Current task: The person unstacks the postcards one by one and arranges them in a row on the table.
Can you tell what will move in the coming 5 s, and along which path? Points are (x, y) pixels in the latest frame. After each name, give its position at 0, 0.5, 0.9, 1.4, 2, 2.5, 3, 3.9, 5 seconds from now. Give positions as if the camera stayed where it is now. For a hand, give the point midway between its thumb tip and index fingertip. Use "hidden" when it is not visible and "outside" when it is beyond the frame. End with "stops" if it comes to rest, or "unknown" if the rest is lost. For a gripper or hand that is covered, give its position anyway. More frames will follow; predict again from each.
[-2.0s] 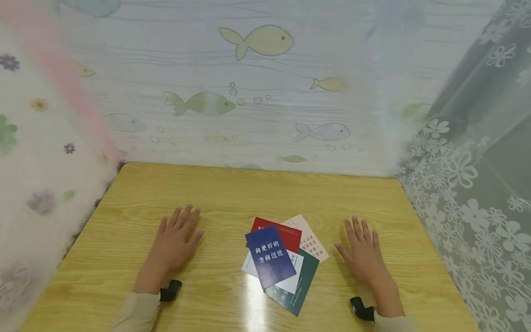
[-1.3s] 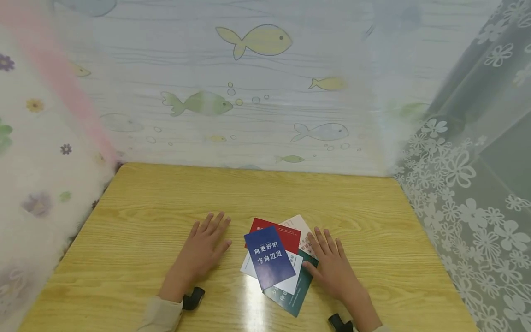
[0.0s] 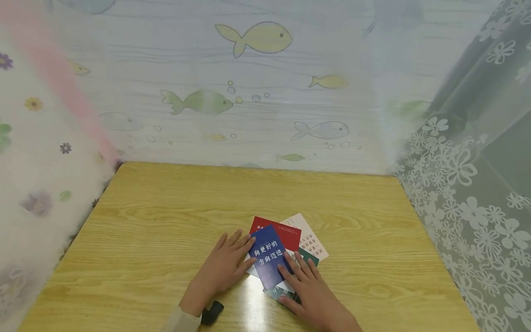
blue postcard: (270, 257) (270, 257) (273, 261) (274, 262) (274, 261) (274, 262) (273, 262) (270, 258) (262, 236)
left hand: (252, 249) (250, 267) (253, 289) (246, 274) (245, 258) (246, 260) (247, 261) (243, 255) (236, 236)
right hand: (275, 280) (282, 272) (288, 269) (293, 265) (296, 262) (295, 262) (295, 262) (294, 260) (284, 237)

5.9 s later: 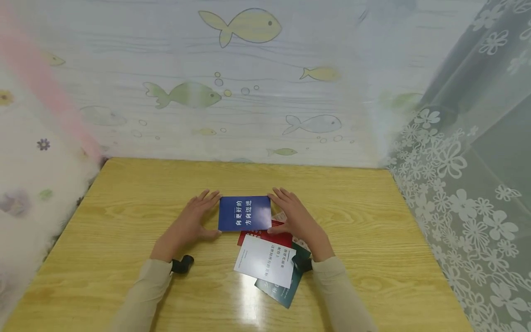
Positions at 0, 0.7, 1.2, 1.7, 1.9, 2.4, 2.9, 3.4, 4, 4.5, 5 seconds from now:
blue postcard: (245, 213) (238, 199) (235, 190) (232, 184) stops
left hand: (219, 215) (213, 200) (211, 191) (209, 185) stops
right hand: (265, 213) (257, 198) (253, 190) (250, 184) stops

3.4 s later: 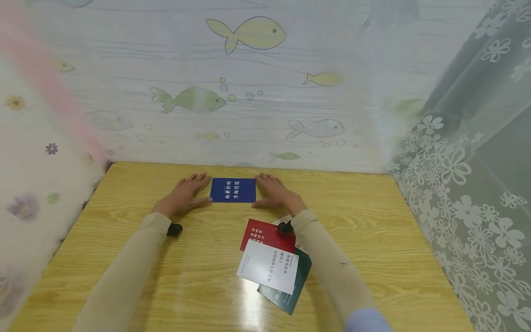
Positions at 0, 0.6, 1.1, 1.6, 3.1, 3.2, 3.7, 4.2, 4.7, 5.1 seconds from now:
left hand: (209, 188) (218, 191) (232, 210) (238, 237) (244, 266) stops
right hand: (252, 190) (253, 195) (262, 226) (276, 255) (291, 273) stops

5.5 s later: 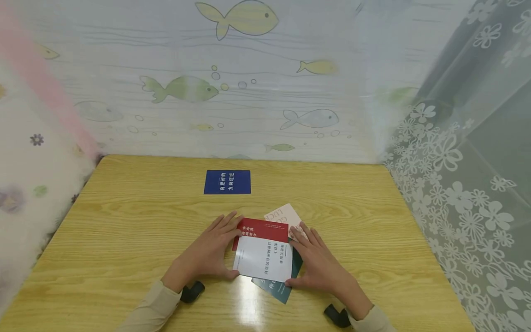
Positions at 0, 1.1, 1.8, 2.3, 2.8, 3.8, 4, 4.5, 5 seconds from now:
white postcard: (262, 258) (263, 254) (266, 240) (269, 227) (271, 219) (274, 196) (275, 191) (273, 184) (273, 182)
left hand: (240, 254) (240, 251) (242, 239) (245, 227) (249, 219) unknown
right hand: (284, 262) (285, 257) (288, 242) (290, 228) (291, 220) (292, 196) (292, 192) (290, 186) (290, 184)

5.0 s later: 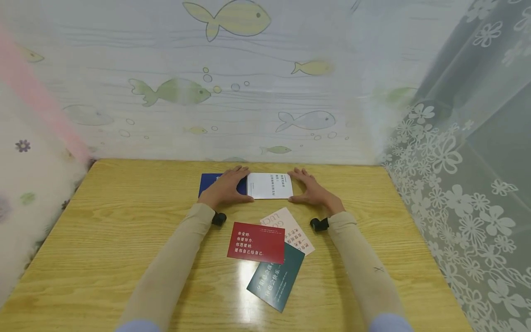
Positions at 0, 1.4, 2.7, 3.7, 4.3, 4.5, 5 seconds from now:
right hand: (287, 186) (287, 185) (289, 190) (275, 246) (278, 247) stops

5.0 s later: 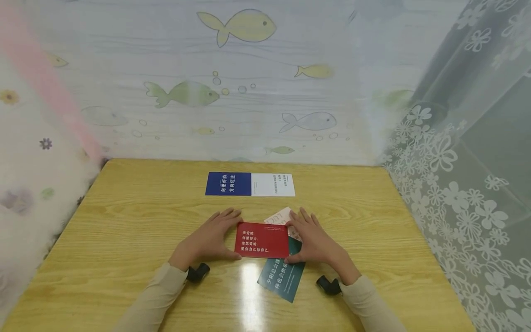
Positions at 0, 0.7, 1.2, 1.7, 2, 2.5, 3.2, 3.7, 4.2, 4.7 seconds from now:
red postcard: (262, 240) (263, 231) (267, 232) (272, 232) (281, 231) (291, 229) (298, 225) (303, 218) (307, 210) (309, 202)
left hand: (241, 239) (240, 230) (240, 231) (246, 231) (254, 229) (265, 227) (273, 222) (281, 215) (285, 206) (289, 198)
right hand: (283, 243) (284, 232) (288, 233) (295, 233) (304, 231) (313, 230) (319, 225) (325, 219) (327, 211) (327, 204)

